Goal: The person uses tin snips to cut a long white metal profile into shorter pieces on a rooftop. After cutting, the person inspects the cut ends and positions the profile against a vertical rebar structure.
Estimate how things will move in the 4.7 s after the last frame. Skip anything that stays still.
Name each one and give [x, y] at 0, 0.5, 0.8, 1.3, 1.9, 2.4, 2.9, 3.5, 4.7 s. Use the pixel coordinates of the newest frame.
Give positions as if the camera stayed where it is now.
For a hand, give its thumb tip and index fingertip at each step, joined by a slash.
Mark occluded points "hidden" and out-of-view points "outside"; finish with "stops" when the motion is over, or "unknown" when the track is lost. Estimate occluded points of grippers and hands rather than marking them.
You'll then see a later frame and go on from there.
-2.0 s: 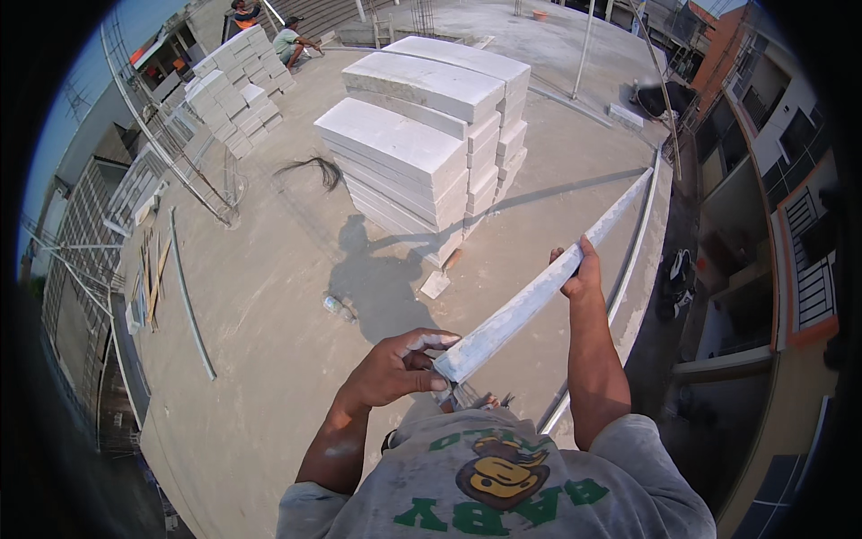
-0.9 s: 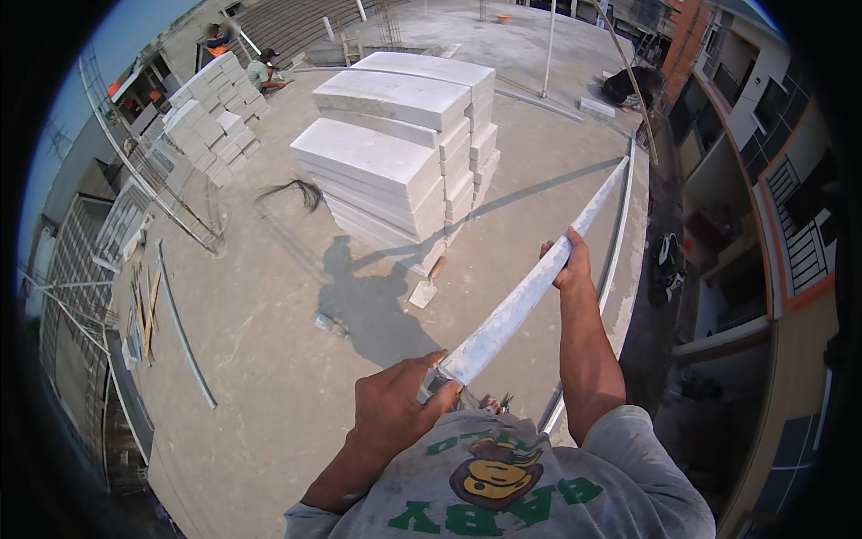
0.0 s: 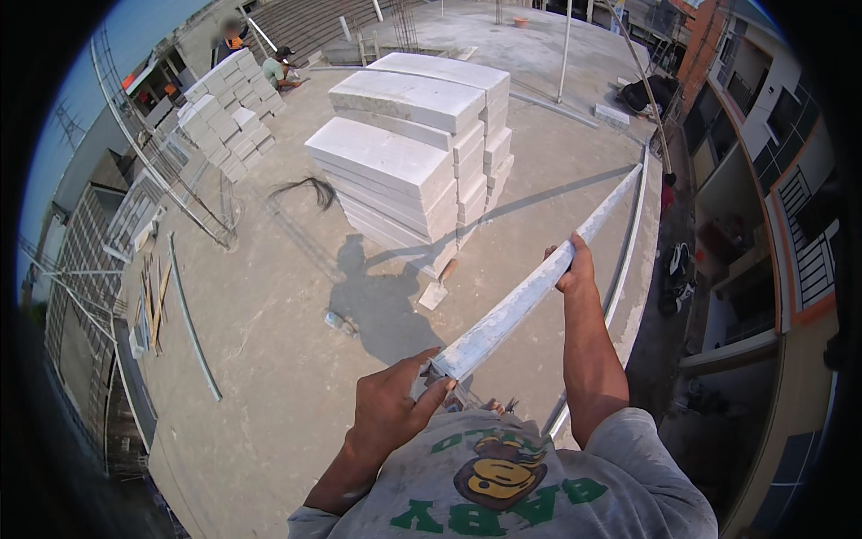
long white metal profile: [558, 261] [560, 262] [557, 268] [552, 264] [555, 263] [569, 267] [573, 256] [614, 224] [576, 249]
left hand: [448, 383]/[436, 353] [443, 387]/[433, 361] [441, 396]/[433, 367] [420, 374]/[429, 354] [425, 362]/[441, 365] [443, 386]/[451, 379] [438, 389]/[458, 368] [535, 365]/[523, 341] [470, 389]/[466, 369]
right hand: [574, 233]/[563, 242] [574, 236]/[562, 244] [570, 242]/[559, 250] [565, 239]/[553, 248] [567, 237]/[557, 246] [572, 248]/[560, 257] [581, 232]/[566, 242] [622, 201]/[607, 210] [593, 222]/[576, 231]

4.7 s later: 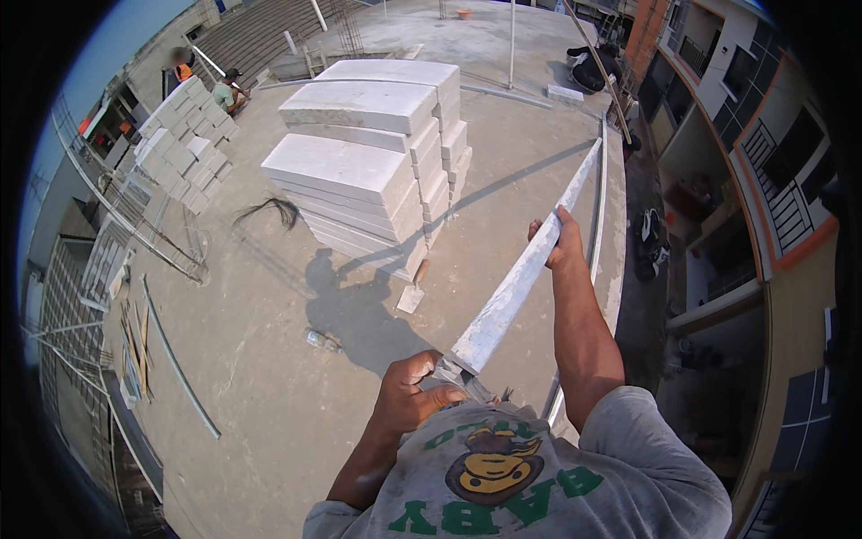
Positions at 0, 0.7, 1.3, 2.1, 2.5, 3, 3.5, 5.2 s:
long white metal profile: [547, 236] [554, 222] [530, 244] [535, 261] [540, 263] [534, 253] [536, 232] [373, 103]
left hand: [462, 394]/[454, 374] [489, 380]/[459, 352] [393, 346]/[414, 333] [436, 406]/[422, 384] [446, 422]/[419, 402] [417, 427]/[395, 405] [378, 429]/[361, 406] [378, 4]/[354, 7]
right hand: [560, 205]/[544, 216] [566, 192]/[554, 204] [533, 221]/[521, 231] [505, 267]/[511, 280] [507, 274]/[512, 288] [500, 262]/[499, 271] [494, 259]/[500, 258] [456, 230]/[472, 197]

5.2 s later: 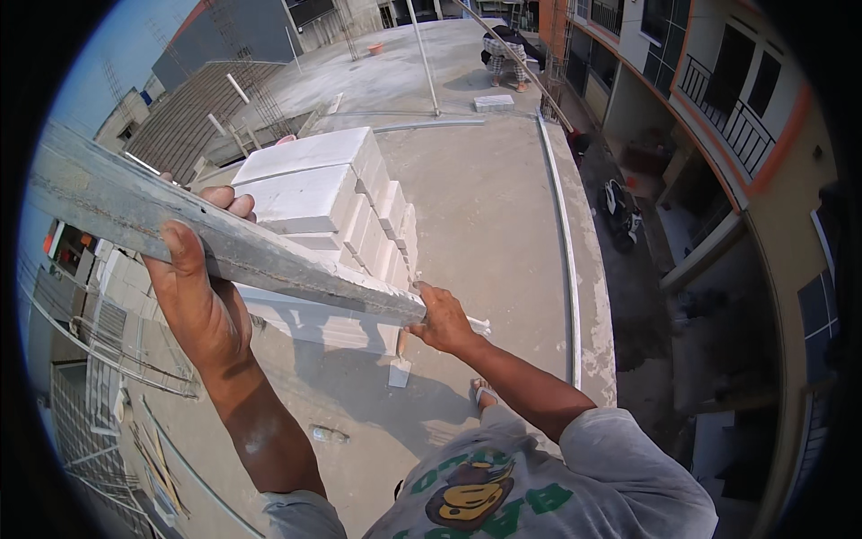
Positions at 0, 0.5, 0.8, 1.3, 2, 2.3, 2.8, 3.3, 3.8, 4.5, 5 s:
long white metal profile: [263, 259] [320, 147] [345, 102] [407, 41] [460, 21] [470, 15] outside outside outside [571, 12] [562, 9]
left hand: [170, 210]/[175, 180] [291, 110]/[268, 115] [324, 71]/[308, 70] [395, 13]/[377, 17] outside/[435, 1] outside outside outside [559, 1]/outside [503, 37]/[502, 44] [491, 61]/[490, 67]
right hand: [412, 328]/[418, 288] [497, 298]/[506, 288] [541, 277]/[550, 277] [575, 265]/[581, 275] [594, 149]/[598, 157] [581, 137]/[586, 144] [571, 138]/[575, 145] [570, 118]/[573, 127] [571, 36]/[577, 40] [560, 11]/[571, 13] [556, 10]/[562, 10]

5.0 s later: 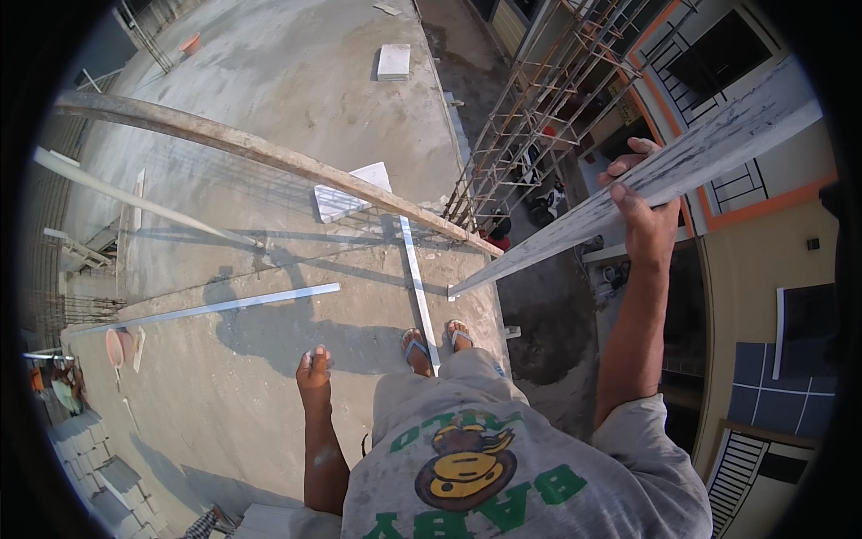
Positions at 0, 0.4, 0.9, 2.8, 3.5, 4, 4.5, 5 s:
long white metal profile: [646, 185] [658, 186] [647, 175] [714, 200] [713, 194] [721, 169] [712, 170] [714, 173]
left hand: [318, 351]/[322, 353] [355, 355]/[357, 360] [376, 332]/[375, 332] [365, 322]/[367, 326] [369, 328]/[370, 332] [403, 347]/[402, 347] [400, 366]/[398, 366] [401, 361]/[398, 360]
right hand: [619, 191]/[632, 147] [635, 173]/[647, 148] [614, 182]/[630, 151] [699, 167]/[720, 161] [696, 168]/[718, 157] [703, 144]/[711, 139] [681, 164]/[697, 143] [684, 166]/[703, 153]

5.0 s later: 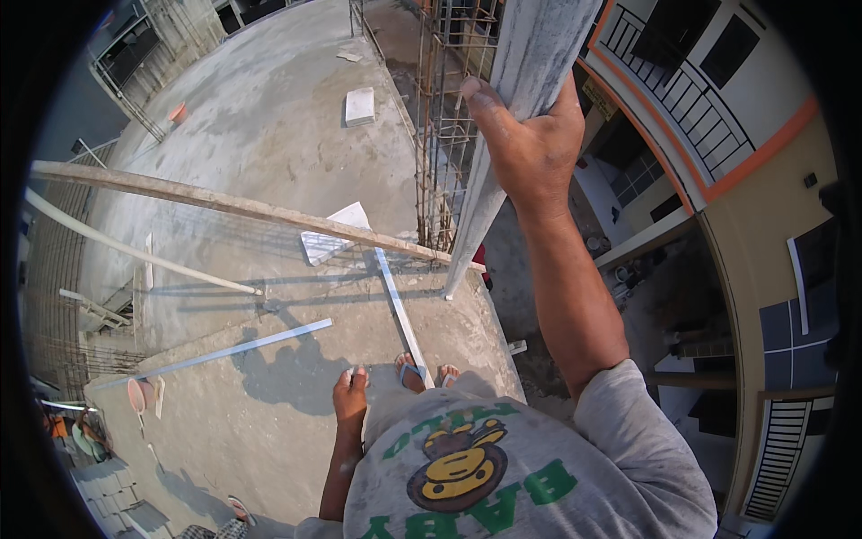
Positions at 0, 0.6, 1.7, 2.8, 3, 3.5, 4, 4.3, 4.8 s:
long white metal profile: [525, 84] [512, 94] [255, 188] [489, 77] [485, 97] [489, 100] [496, 96] [497, 88] [487, 81]
left hand: [361, 370]/[362, 371] [359, 367]/[362, 370] [355, 366]/[359, 369] [354, 382]/[357, 386] [353, 373]/[356, 377] [358, 374]/[361, 380] [359, 379]/[362, 388] [363, 378]/[367, 386] [369, 380]/[371, 386]
right hand: [470, 94]/[507, 72] [456, 108]/[492, 80] [266, 226]/[280, 168] [427, 90]/[470, 60] [425, 108]/[467, 77] [434, 106]/[475, 76] [444, 103]/[482, 73] [445, 100]/[482, 69] [444, 89]/[484, 60]

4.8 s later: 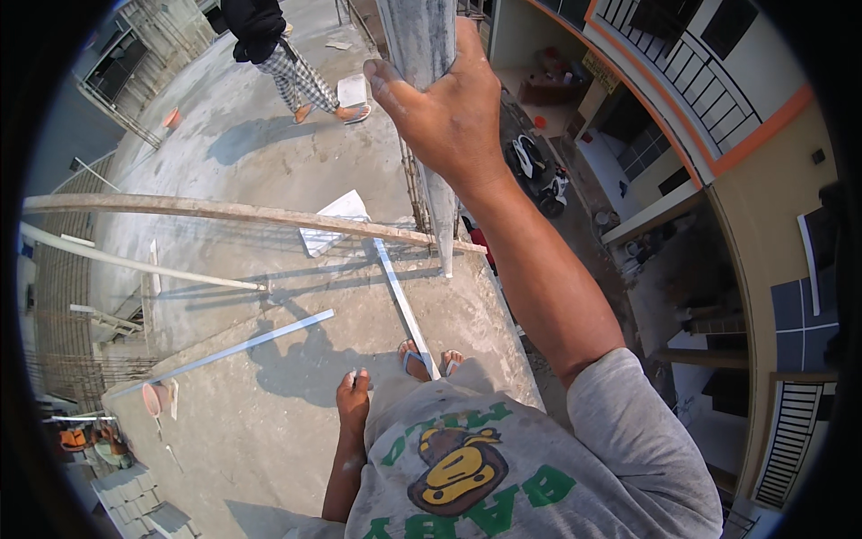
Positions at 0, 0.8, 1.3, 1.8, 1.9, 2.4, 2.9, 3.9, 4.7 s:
long white metal profile: [423, 57] outside outside outside outside outside outside outside [49, 177]
left hand: [362, 374]/[365, 380] [354, 303]/[361, 307] [345, 305]/[348, 302] [345, 360]/[346, 359] [340, 365]/[344, 368] [336, 328]/[334, 333] [339, 276]/[331, 273] [355, 232]/[333, 204] [255, 273]/[241, 259]
right hand: [374, 74]/[417, 35] [424, 15]/[457, 9] [427, 15]/[459, 10] [434, 32]/[461, 27] [435, 31]/[461, 27] [431, 38]/[463, 30] [443, 50]/[456, 40] [447, 71]/[457, 57] [164, 328]/[114, 226]

